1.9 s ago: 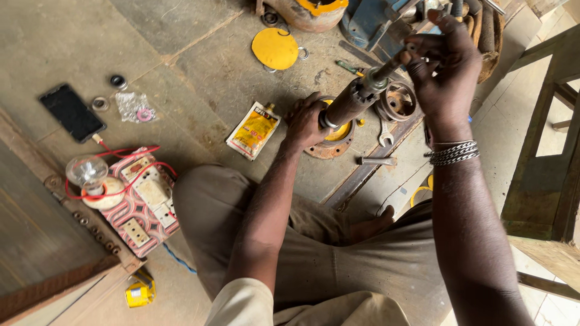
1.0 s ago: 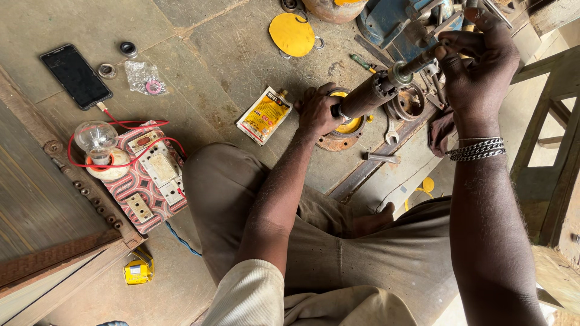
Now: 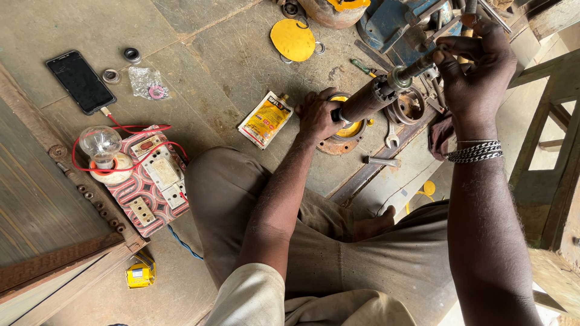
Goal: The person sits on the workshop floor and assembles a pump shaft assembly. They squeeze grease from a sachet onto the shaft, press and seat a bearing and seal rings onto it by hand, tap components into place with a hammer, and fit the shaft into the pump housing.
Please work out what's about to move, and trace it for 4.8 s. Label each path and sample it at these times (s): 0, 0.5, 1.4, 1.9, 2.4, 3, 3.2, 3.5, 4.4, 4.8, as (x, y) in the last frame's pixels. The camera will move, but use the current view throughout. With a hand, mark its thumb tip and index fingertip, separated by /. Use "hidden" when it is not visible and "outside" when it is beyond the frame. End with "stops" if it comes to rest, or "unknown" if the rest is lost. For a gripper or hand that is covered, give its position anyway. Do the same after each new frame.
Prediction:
rotor shaft assembly with yellow-gasket flange: (365, 100) (365, 100) (365, 101) (361, 105) (353, 107) (341, 107) stops
left hand: (344, 125)/(344, 110) (345, 125)/(342, 110) (343, 125)/(341, 109) (337, 129)/(336, 100) (344, 123)/(344, 85) (344, 126)/(327, 79) (344, 124)/(326, 70) (339, 120)/(319, 64) (338, 120)/(321, 66) (344, 122)/(326, 68)
right hand: (439, 56)/(463, 27) (437, 55)/(462, 31) (437, 60)/(461, 33) (431, 98)/(482, 69) (321, 152)/(355, 116) (310, 164)/(353, 115) (310, 161)/(358, 111) stops

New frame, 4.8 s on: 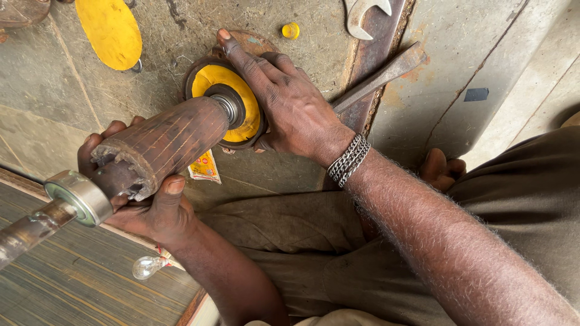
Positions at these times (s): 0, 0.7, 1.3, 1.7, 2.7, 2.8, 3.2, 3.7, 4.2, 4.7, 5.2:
rotor shaft assembly with yellow-gasket flange: (168, 143) (154, 134) (147, 132) (153, 139) stops
shiny metal ring: outside outside outside outside outside outside (45, 13) (69, 184) (315, 108) (357, 55) (376, 37)
flat steel chisel: (381, 79) (381, 79) (381, 79) (381, 79) (381, 79) (381, 79) (381, 79) (381, 79) (368, 49) (416, 20) (385, 37)
left hand: (179, 174)/(72, 161) (224, 118)/(154, 76) (220, 106)/(142, 67) (201, 90)/(154, 60) outside outside (47, 20)/(55, 18) (84, 178)/(73, 179) (317, 93)/(315, 86) (356, 47)/(352, 39) (374, 28)/(364, 25)
right hand: (258, 147)/(230, 37) (275, 126)/outside (277, 112)/outside (304, 85)/outside (283, 69)/outside (278, 71)/outside (261, 63)/outside (217, 163)/(142, 59) (389, 35)/outside (445, 11)/outside (395, 3)/outside

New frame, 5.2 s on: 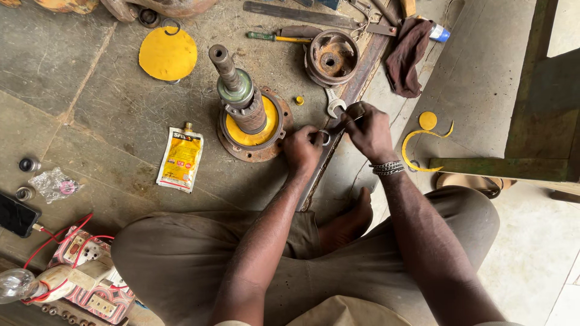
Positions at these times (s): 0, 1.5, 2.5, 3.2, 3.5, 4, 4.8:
shiny metal ring: (323, 138) (335, 132) (330, 140) (335, 135) (308, 154) (317, 143) (318, 122)
flat steel chisel: (343, 124) (348, 118) (360, 95) hidden hidden hidden (291, 144)
left hand: (321, 135)/(316, 132) (332, 141)/(331, 129) (334, 138)/(327, 135) (315, 139)/(312, 134) (296, 158)/(292, 160) (281, 159)/(269, 130) (303, 127)/(294, 120)
right hand: (345, 116)/(349, 114) (347, 118)/(348, 119) (345, 94)/(359, 84) (383, 138)/(368, 107) (356, 155)/(348, 131) (345, 148)/(350, 133) (340, 129)/(347, 120)

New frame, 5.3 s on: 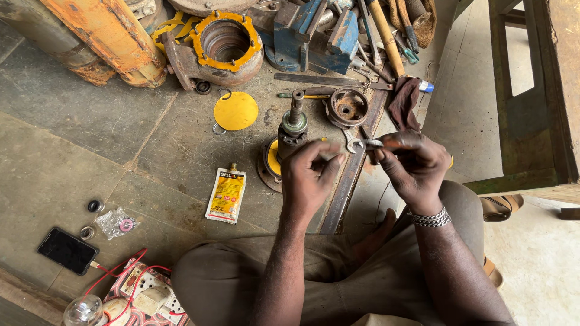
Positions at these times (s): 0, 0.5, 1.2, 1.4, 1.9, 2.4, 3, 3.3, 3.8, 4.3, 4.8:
shiny metal ring: (372, 143) (362, 158) (359, 153) (364, 157) (364, 164) (361, 164) (360, 163) (358, 162) (358, 162) (357, 162) (351, 160)
left hand: (343, 156)/(337, 147) (345, 162)/(348, 156) (344, 159)/(343, 152) (348, 165)/(347, 154) (344, 168)/(348, 155) (344, 169)/(344, 155) (342, 168)/(340, 155) (343, 166)/(340, 155) (342, 165)/(339, 153) (342, 162)/(341, 153) (339, 158)/(340, 161)
right hand: (380, 151)/(386, 146) (371, 162)/(377, 167) (371, 160)/(374, 150) (374, 159)/(379, 153) (377, 162)/(384, 169) (370, 163)/(378, 167) (368, 163)/(377, 168) (367, 163)/(376, 168) (368, 163)/(376, 165) (367, 164)/(374, 165) (363, 165)/(362, 159)

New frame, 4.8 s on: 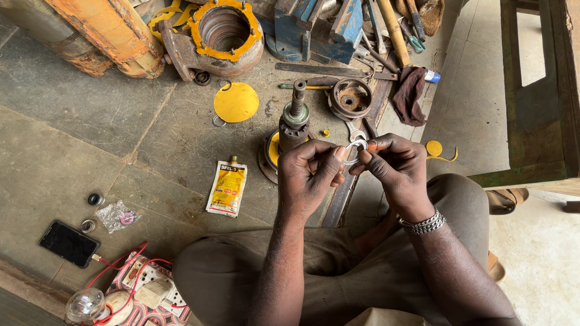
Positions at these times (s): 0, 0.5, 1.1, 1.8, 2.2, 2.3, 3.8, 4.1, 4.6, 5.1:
shiny metal ring: (354, 152) (353, 152) (346, 150) (349, 105) (301, 100) (302, 101) (300, 126) (296, 130) (292, 142) (297, 135)
left hand: (341, 151)/(342, 154) (339, 148)/(340, 155) (335, 147)/(335, 154) (282, 128)/(284, 130) (263, 117)/(258, 109) (267, 118)/(263, 109) (296, 137)/(285, 125) (302, 151)/(285, 135) (302, 162)/(282, 150) (305, 154)/(293, 142)
right hand: (366, 157)/(366, 151) (366, 156)/(367, 152) (353, 165)/(355, 134) (347, 127)/(359, 92) (305, 118)/(304, 85) (305, 119)/(303, 86) (307, 146)/(303, 114) (310, 142)/(310, 112) (308, 149)/(307, 130) (310, 148)/(309, 134)

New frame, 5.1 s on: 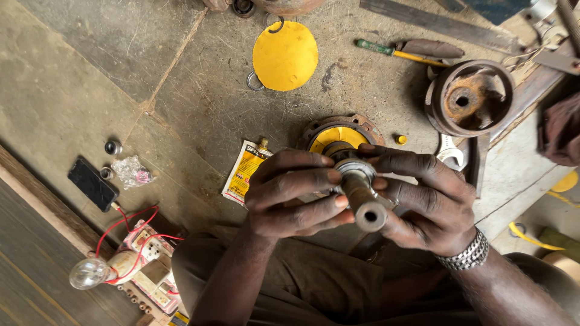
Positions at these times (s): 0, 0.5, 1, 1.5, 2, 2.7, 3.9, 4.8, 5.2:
rotor shaft assembly with yellow-gasket flange: (347, 165) (353, 168) (350, 169) (349, 167) (346, 163) (348, 167) (343, 153) (350, 161) (354, 161)
shiny metal ring: (354, 177) (362, 180) (365, 182) (356, 171) (355, 157) (357, 162) (348, 147) (358, 152) (364, 154)
left hand: (358, 212)/(342, 202) (383, 238)/(351, 203) (387, 239)/(337, 206) (337, 163)/(347, 134) (333, 162)/(337, 153) (352, 153)/(342, 153) (369, 185)/(358, 123) (363, 169)/(326, 138) (371, 187)/(350, 168)
right hand: (369, 207)/(377, 180) (365, 220)/(378, 190) (347, 212)/(376, 185) (397, 171)/(382, 143) (381, 157)/(374, 137) (380, 150)/(382, 137) (336, 176)/(365, 123) (377, 172)/(392, 145) (376, 169)/(387, 157)

